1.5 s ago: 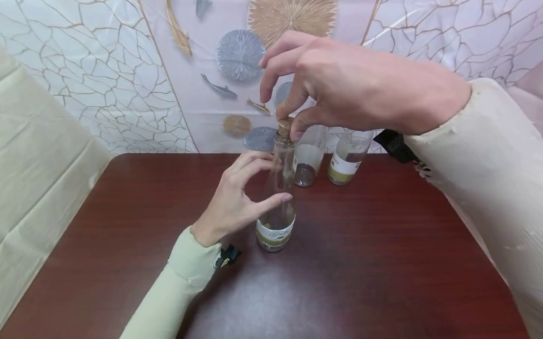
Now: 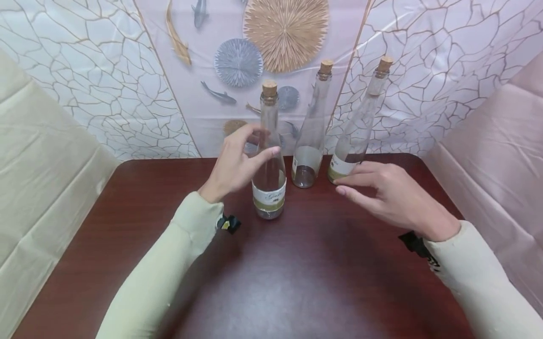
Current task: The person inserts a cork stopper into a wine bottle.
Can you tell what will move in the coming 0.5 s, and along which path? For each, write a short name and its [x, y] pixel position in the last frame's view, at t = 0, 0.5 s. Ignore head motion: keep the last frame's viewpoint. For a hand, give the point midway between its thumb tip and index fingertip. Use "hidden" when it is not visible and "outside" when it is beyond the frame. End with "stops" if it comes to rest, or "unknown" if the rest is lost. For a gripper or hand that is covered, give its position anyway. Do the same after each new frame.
clear glass wine bottle with label: [269, 165] [269, 139]
cork stopper: [269, 89] [270, 65]
left hand: [280, 142] [279, 116]
right hand: [342, 188] [342, 217]

